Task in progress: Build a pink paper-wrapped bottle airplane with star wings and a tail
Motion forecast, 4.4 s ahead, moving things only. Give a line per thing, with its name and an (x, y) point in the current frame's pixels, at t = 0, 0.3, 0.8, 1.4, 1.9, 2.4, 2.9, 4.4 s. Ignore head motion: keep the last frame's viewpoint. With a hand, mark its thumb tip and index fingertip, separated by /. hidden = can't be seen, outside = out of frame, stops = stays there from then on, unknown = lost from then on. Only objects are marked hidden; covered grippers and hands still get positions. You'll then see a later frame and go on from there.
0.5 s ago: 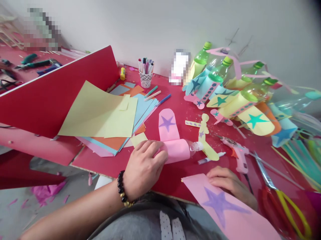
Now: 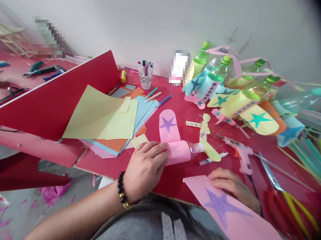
pink paper wing with purple star: (227, 209) (220, 204) (208, 194) (198, 190) (196, 184) (193, 184) (192, 181) (194, 185)
left hand: (167, 157)/(172, 154) (167, 157)/(172, 151) (168, 160)/(171, 150) (168, 165)/(171, 152) (168, 164)/(171, 152) (166, 164)/(171, 152) (166, 164)/(171, 152) (169, 165)/(171, 153)
right hand: (220, 189)/(213, 186) (211, 182)/(206, 182) (206, 178)/(200, 177) (198, 171)/(192, 172) (195, 169)/(190, 169) (194, 169)/(188, 170) (192, 168)/(188, 169) (195, 168)/(190, 165)

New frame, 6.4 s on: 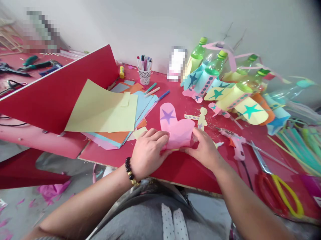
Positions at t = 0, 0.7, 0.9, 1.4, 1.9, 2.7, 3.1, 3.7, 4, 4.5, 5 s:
pink paper-wrapped bottle: (174, 141) (178, 146) (178, 146) (177, 143) (177, 143) (175, 146) (176, 147) (175, 144) (175, 144) (175, 144) (169, 146)
pink paper wing with purple star: (181, 133) (182, 154) (182, 153) (181, 150) (181, 148) (175, 174) (175, 178) (177, 171) (177, 171) (177, 173) (175, 176)
left hand: (171, 149)/(168, 143) (169, 156)/(174, 143) (170, 157)/(174, 139) (170, 154)/(174, 140) (170, 154)/(174, 139) (172, 165)/(176, 136) (177, 161)/(176, 136) (174, 156)/(174, 136) (173, 155)/(173, 135) (173, 158)/(174, 134) (168, 175)/(170, 138)
right hand: (181, 147)/(185, 134) (181, 152)/(180, 135) (181, 152)/(180, 135) (180, 152)/(177, 136) (181, 155)/(179, 133) (195, 169)/(185, 170) (180, 158)/(181, 137) (180, 153)/(178, 136) (179, 152)/(178, 135) (182, 154)/(181, 131) (195, 140)/(187, 135)

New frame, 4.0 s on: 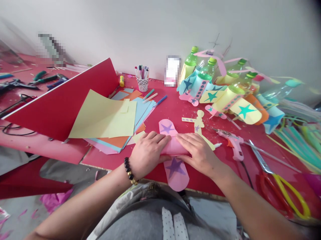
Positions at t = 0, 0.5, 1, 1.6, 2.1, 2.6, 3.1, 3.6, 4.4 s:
pink paper-wrapped bottle: (173, 146) (173, 147) (167, 149) (167, 151) (164, 146) stops
pink paper wing with purple star: (176, 173) (176, 175) (174, 178) (191, 155) (188, 153) stops
yellow paper propeller cutout: (200, 118) (200, 118) (200, 118) (200, 118) (200, 118) (200, 118) (200, 118) (200, 118) (194, 106)
left hand: (171, 157)/(170, 138) (171, 160)/(170, 137) (165, 177)/(166, 140) (151, 174)/(160, 157) (136, 139)/(145, 129) (135, 137)/(147, 130) (133, 150)/(138, 150) (133, 154)/(140, 151) (134, 148)/(139, 147)
right hand: (177, 154)/(174, 137) (180, 156)/(177, 134) (192, 142)/(184, 137) (188, 123)/(180, 117) (196, 164)/(189, 155) (198, 169)/(188, 161) (204, 181)/(200, 182) (213, 132)/(207, 130) (193, 106)/(192, 108)

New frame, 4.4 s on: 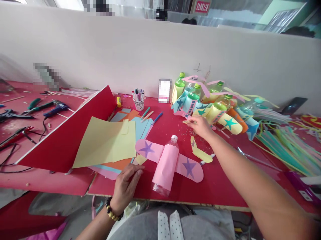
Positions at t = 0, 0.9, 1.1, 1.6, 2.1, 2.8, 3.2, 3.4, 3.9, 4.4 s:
yellow dotted paper strip: hidden (207, 182) (202, 177) (205, 180) (205, 180) (209, 182) stops
pink hot glue gun: (226, 150) (226, 150) (227, 150) (232, 149) (249, 172) (244, 204) (237, 208) (237, 207) (234, 207) (237, 201)
yellow paper propeller cutout: (188, 122) (191, 128) stops
left hand: (140, 171)/(145, 169) (211, 227)/(220, 217) (205, 215)/(211, 201) (201, 209)/(208, 198) stops
right hand: (187, 123)/(187, 124) (232, 188)/(222, 180) (233, 167)/(234, 160) (232, 158)/(232, 158) (248, 188)/(245, 182) (244, 222)/(237, 198) (241, 221)/(232, 195) (240, 221)/(232, 194) (240, 219)/(230, 193) (241, 214)/(232, 187)

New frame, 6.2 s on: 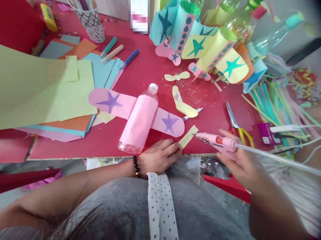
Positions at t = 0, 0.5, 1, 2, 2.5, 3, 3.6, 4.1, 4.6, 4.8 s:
pink hot glue gun: (220, 143) (213, 153) (208, 157) (217, 138) (221, 134) (216, 146) (209, 156) (221, 140) (228, 130) (230, 126)
right hand: (220, 153)/(219, 133) (216, 163)/(213, 141) (212, 167)/(209, 143) (217, 147)/(217, 126) (220, 144)/(221, 124) (217, 156)/(217, 133) (213, 166)/(210, 141) (220, 150)/(224, 129) unknown

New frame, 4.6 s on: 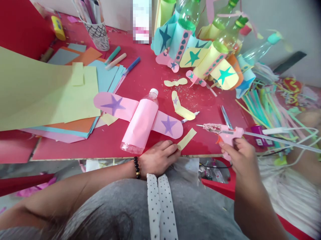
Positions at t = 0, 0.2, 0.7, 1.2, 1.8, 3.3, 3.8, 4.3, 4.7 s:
yellow dotted paper strip: (187, 139) (187, 140) (187, 142) (187, 143) (187, 144) (195, 144) (194, 154) (180, 148) (159, 131)
pink hot glue gun: (223, 131) (225, 128) (218, 128) (216, 127) (216, 127) (216, 127) (216, 127) hidden hidden
left hand: (173, 158)/(181, 153) (174, 158)/(181, 153) (174, 158)/(181, 154) (174, 158)/(180, 155) (173, 159)/(179, 155) (178, 163)/(180, 162) (177, 155)/(177, 152) (157, 152)/(157, 157) (141, 147)/(141, 154)

